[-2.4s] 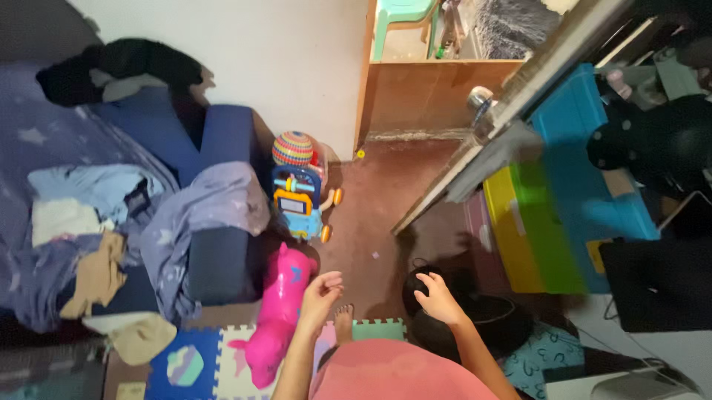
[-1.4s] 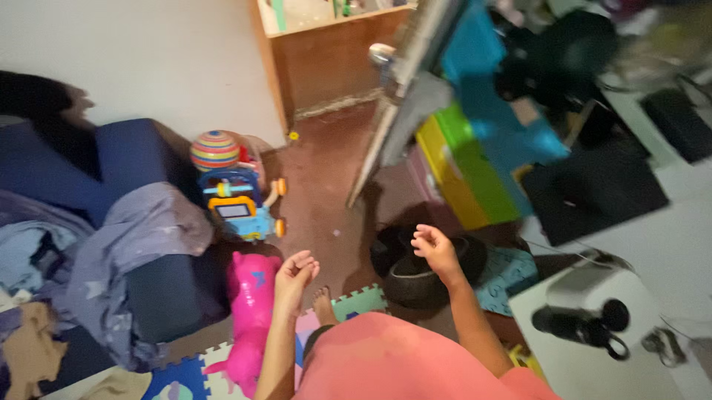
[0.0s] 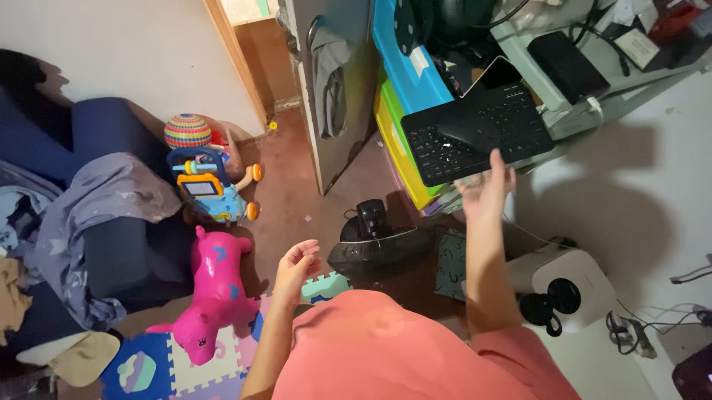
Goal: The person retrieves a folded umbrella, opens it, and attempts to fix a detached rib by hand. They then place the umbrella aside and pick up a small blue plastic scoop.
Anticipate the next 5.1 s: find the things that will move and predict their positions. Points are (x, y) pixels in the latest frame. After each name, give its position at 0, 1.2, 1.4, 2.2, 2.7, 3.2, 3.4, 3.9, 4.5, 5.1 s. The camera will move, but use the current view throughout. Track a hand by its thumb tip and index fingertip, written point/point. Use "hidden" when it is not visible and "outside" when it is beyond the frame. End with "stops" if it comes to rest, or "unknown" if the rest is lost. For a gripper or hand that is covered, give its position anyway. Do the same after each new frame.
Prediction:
black wireless keyboard: (476, 133) (222, 145) (183, 127) outside outside outside outside outside outside outside
black computer mouse: (472, 130) (228, 139) (190, 123) outside outside outside outside outside outside outside
left hand: (311, 258)/(314, 243) (170, 235)/(175, 226) (149, 231)/(154, 223) (166, 89)/(170, 85) (184, 12)/(189, 3) outside outside outside outside outside
right hand: (493, 158)/(503, 155) (243, 133)/(242, 131) (204, 115)/(199, 119) outside outside outside outside outside outside outside

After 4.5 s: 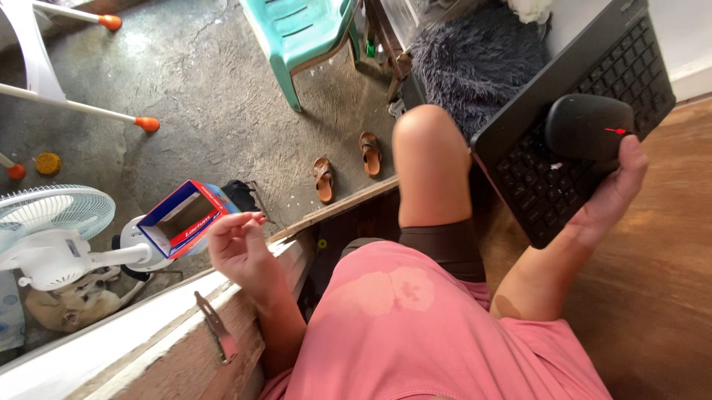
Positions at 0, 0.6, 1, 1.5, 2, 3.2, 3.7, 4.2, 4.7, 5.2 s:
black wireless keyboard: (573, 128) (516, 103) (428, 82) (418, 32) outside outside outside outside outside outside
black computer mouse: (590, 127) (517, 91) (428, 72) (416, 29) outside outside outside (331, 2) outside outside
left hand: (251, 218)/(242, 217) (230, 210)/(214, 210) (233, 204)/(221, 203) (235, 195)/(224, 187) (265, 54)/(255, 45) outside outside (263, 26)/(258, 26) outside outside
right hand: (635, 141)/(616, 108) (558, 96)/(541, 82) (459, 66)/(447, 60) (443, 9)/(433, 12) outside outside outside outside outside outside

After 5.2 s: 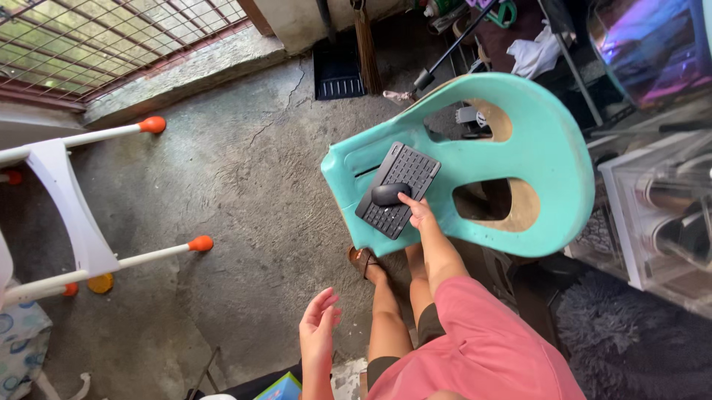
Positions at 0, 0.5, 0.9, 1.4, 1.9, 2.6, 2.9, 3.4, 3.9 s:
left hand: (331, 306)/(329, 289) (346, 230)/(344, 216) (349, 203)/(347, 187) (347, 192)/(342, 176) (307, 215)/(307, 206) outside outside outside outside
right hand: (396, 190)/(398, 179) (399, 185)/(413, 182) (372, 111)/(373, 103) (408, 40)/(405, 36) (371, 128)/(366, 121) (195, 337)/(187, 324) outside outside outside

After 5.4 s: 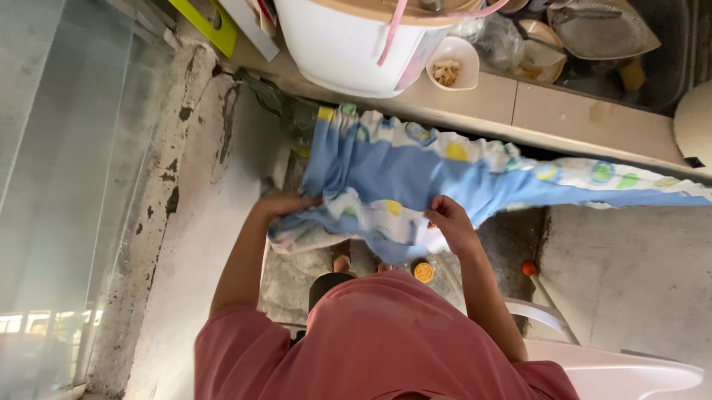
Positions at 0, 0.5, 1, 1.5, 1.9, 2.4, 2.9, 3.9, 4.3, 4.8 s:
blue and white patterned curtain: (417, 183) (447, 179) (467, 164) outside stops
left hand: (314, 200)/(308, 199) (341, 131)/(349, 140) (289, 94)/(262, 107) (511, 185)/(518, 161) (666, 139)/(679, 139) outside outside outside outside outside
right hand: (427, 211)/(431, 211) (439, 212)/(444, 213) (487, 228)/(488, 227) (702, 211)/(702, 209) outside outside outside outside outside outside

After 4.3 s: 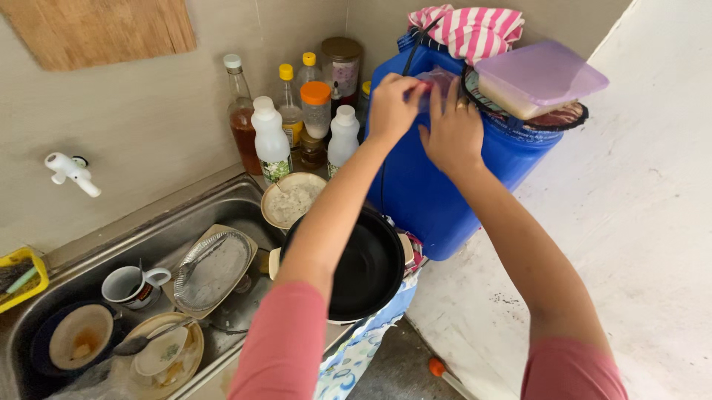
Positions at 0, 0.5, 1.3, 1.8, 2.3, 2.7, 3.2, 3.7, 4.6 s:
pink plastic bag: (424, 88) (380, 119) (265, 336) outside outside outside hidden hidden hidden
clear bluish plastic bag: (441, 87) (439, 80) (402, 165) hidden hidden hidden hidden hidden hidden
left hand: (424, 84)/(421, 81) (327, 112)/(342, 125) (195, 283)/(228, 275) outside outside outside unknown
right hand: (420, 130)/(439, 84) (409, 117)/(426, 81) (294, 332)/(278, 310) outside outside outside unknown

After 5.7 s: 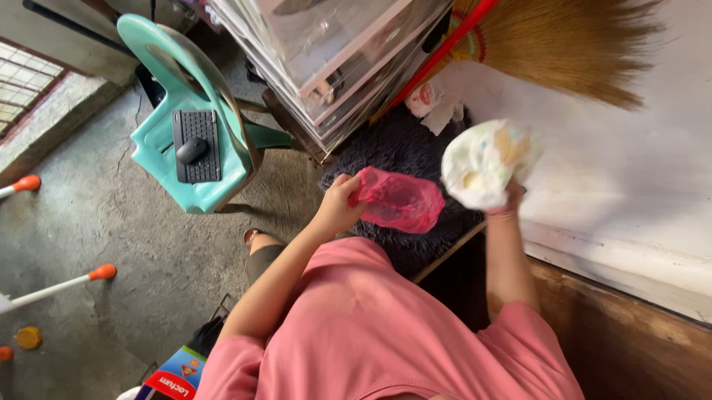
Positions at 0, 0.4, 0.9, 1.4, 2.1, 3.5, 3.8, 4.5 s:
pink plastic bag: (396, 201) (379, 188) (365, 202) (305, 208) (338, 212) (68, 281) (27, 293) outside
used white diaper: (487, 163) (372, 191) (378, 185) hidden hidden hidden hidden hidden
crumpled white wipes: (434, 106) (434, 106) (429, 98) (467, 100) (339, 202) hidden hidden hidden
left hand: (364, 203)/(364, 179) (352, 212)/(358, 178) (335, 227)/(334, 192) (308, 232)/(302, 195) (333, 238)/(320, 193) (42, 287)/(24, 284) (97, 283)/(89, 266) (16, 308)/(19, 310)
right hand: (479, 172)/(476, 155) (374, 189)/(363, 175) (407, 105)/(442, 86) (476, 120)/(483, 119) (337, 209)/(336, 190) (110, 266)/(99, 257) (17, 308)/(1, 299) (15, 292)/(16, 288)

